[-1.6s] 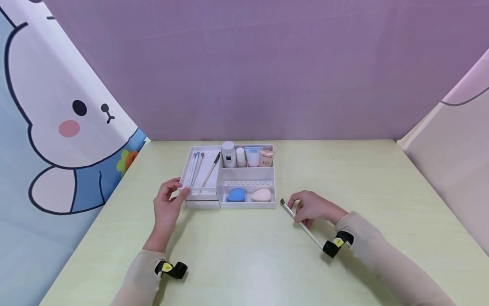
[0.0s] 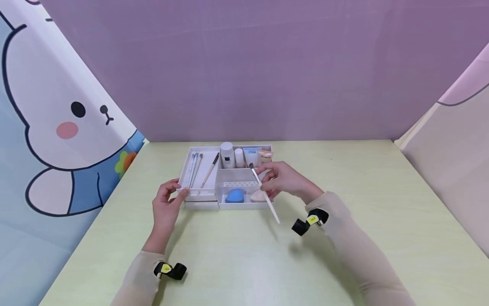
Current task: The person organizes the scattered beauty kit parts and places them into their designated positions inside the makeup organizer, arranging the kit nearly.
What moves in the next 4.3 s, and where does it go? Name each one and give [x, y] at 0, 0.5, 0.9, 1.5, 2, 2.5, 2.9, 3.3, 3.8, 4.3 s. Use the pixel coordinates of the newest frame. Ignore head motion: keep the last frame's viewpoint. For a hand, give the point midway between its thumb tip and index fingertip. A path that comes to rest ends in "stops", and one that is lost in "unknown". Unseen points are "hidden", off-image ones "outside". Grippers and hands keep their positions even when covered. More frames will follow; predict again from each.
white makeup brush: [265, 194] [245, 186] [232, 184] [218, 178] [210, 172] [206, 166] [205, 163] [203, 164] [201, 170] [200, 171]
right hand: [257, 182] [238, 175] [226, 171] [215, 165] [208, 160] [207, 153] [206, 151] [205, 154] [205, 155] [208, 157]

